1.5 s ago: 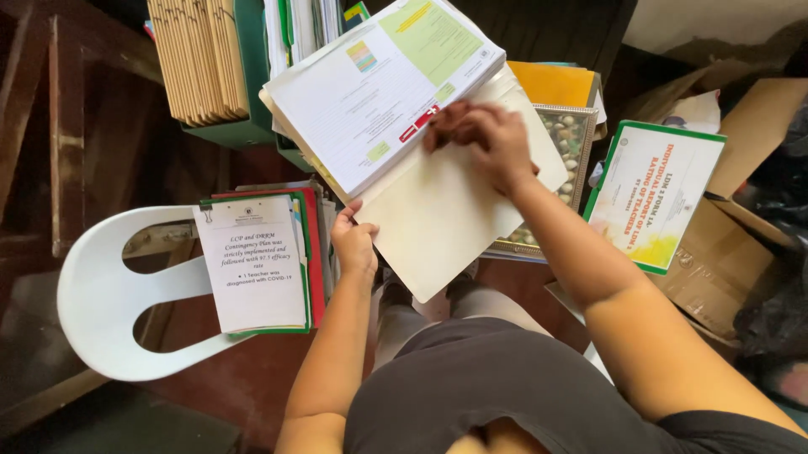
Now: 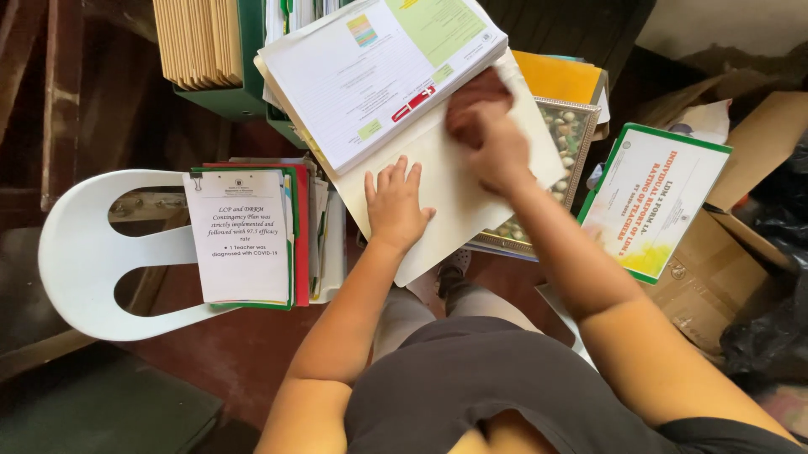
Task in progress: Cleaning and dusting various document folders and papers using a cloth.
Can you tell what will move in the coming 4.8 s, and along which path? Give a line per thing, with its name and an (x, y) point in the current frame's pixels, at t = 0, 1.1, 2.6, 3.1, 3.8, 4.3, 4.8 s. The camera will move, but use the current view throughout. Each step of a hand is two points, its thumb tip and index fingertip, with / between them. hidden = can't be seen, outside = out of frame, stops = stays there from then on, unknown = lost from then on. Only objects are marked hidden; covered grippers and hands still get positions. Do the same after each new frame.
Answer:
brown cloth: (477, 106) (429, 154) (473, 163) (471, 190) (458, 154) (395, 162) (543, 88)
cream folder with papers: (414, 124) (412, 124) (433, 121) (416, 112) (423, 116) (429, 107) (430, 111)
left hand: (430, 213)/(416, 169) (415, 212)/(402, 177) (370, 201)/(353, 185) (377, 202)/(374, 193) (375, 204)/(370, 190) (366, 183)/(368, 181) (368, 189)/(365, 188)
right hand: (464, 146)/(462, 121) (433, 186)/(428, 156) (471, 172)/(480, 154) (470, 230)/(458, 213) (457, 180)/(446, 177) (416, 197)/(398, 169) (526, 129)/(524, 103)

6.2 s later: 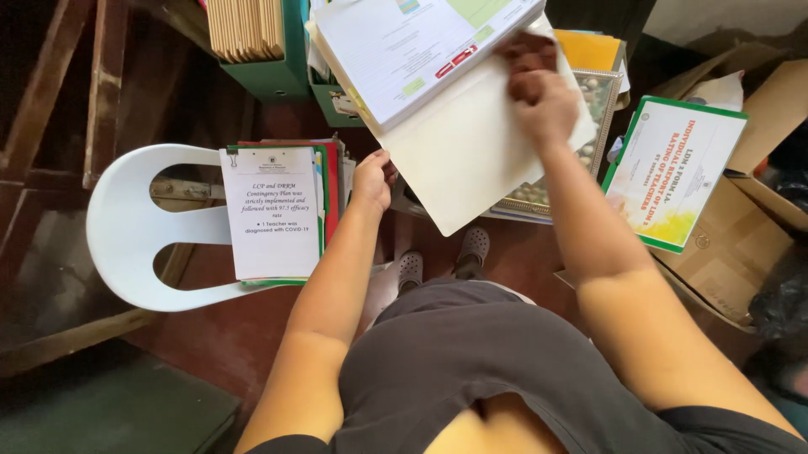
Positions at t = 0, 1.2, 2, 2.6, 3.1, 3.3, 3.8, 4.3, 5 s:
brown cloth: (529, 63) (487, 123) (533, 117) (438, 114) (433, 114) (432, 107) (435, 109) (489, 115) (570, 133)
left hand: (384, 153)/(386, 152) (461, 167)/(457, 142) (447, 148)/(441, 130) (387, 104)/(349, 83) (366, 81)/(331, 71) (358, 69)/(331, 65) (363, 50)/(355, 57) (367, 50)/(364, 50) (381, 52)/(380, 44)
right hand: (525, 100)/(519, 86) (495, 165)/(499, 131) (521, 137)/(545, 102) (418, 167)/(435, 96) (410, 149)/(450, 85) (411, 146)/(447, 90) (415, 143)/(447, 97) (473, 128)/(509, 108) (572, 134)/(595, 124)

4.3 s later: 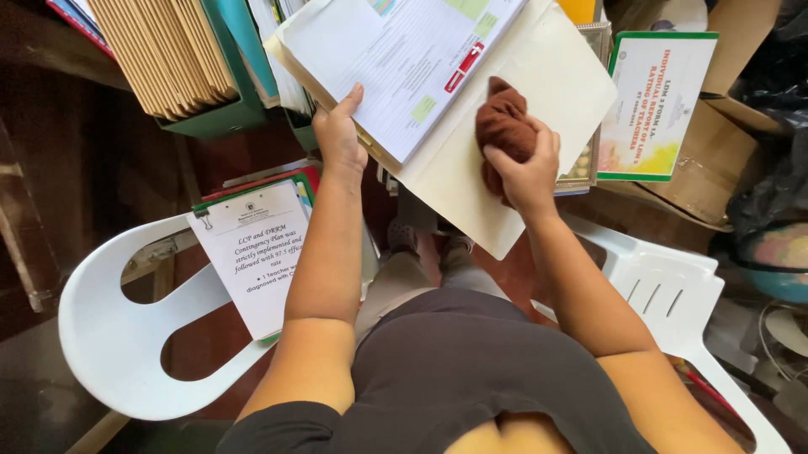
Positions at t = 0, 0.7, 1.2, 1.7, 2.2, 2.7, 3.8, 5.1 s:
brown cloth: (504, 131) (601, 140) (601, 159) (602, 173) (535, 173) (547, 169) (573, 199) (340, 336)
cream folder with papers: (457, 96) (469, 108) (514, 127) (503, 155) (500, 152) (498, 145) (522, 164) (312, 292)
left hand: (355, 92)/(347, 86) (397, 120)/(390, 108) (507, 211)/(544, 194) (496, 230)/(512, 214) (474, 257)/(507, 211) (488, 204)/(498, 209) (461, 191)/(444, 159) (276, 343)/(254, 325)
right hand: (490, 150)/(522, 119) (606, 143)/(625, 125) (569, 124)/(581, 110) (616, 170)/(624, 160) (536, 187)/(554, 154) (555, 174)/(572, 147) (568, 221)/(616, 169) (335, 356)/(359, 307)

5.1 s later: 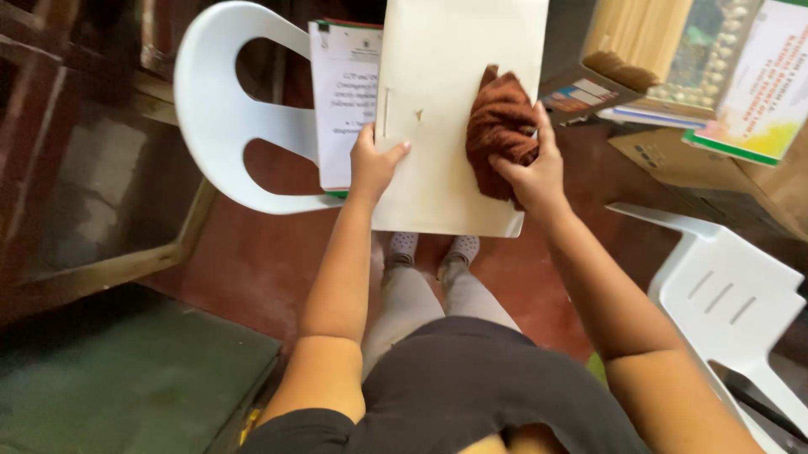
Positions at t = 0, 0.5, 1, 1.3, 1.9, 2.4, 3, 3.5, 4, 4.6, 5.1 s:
brown cloth: (501, 130) (364, 123) (357, 130) (352, 114) (392, 124) (481, 122) (734, 151) outside outside outside outside
cream folder with papers: (458, 107) (350, 117) (352, 125) (361, 114) stops
green folder with printed report cover: (761, 82) (761, 82) (761, 82) (761, 82) (761, 82) (761, 82) (761, 82) (761, 82) (761, 82) (761, 79) (719, 97)
left hand: (411, 146)/(389, 128) (309, 141)/(292, 130) (310, 153)/(280, 123) (313, 138)/(283, 100) (359, 160)/(337, 114) (435, 165)/(426, 111) (632, 188)/(651, 116) (726, 169)/(771, 92) outside outside/(796, 65) (745, 92)/(712, 85)
right hand: (487, 153)/(538, 95) (353, 145)/(383, 98) (362, 154)/(370, 111) (365, 142)/(348, 98) (406, 160)/(385, 109) (489, 166)/(484, 112) (729, 184)/(765, 129) outside outside outside outside

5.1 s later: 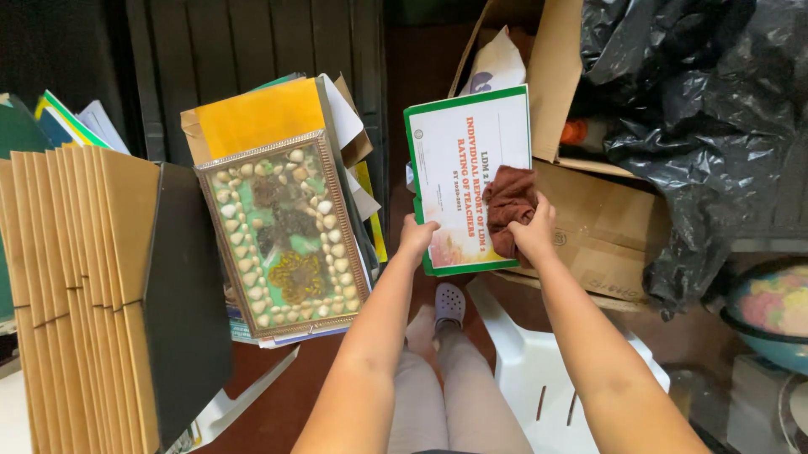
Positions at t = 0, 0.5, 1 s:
brown cloth: (511, 206) (518, 222) (485, 314)
green folder with printed report cover: (471, 180) (473, 203) (442, 239)
left hand: (439, 225)/(418, 216) (442, 248)/(427, 226) (378, 328)/(361, 290)
right hand: (511, 225)/(537, 191) (516, 231)/(528, 206) (484, 330)/(494, 294)

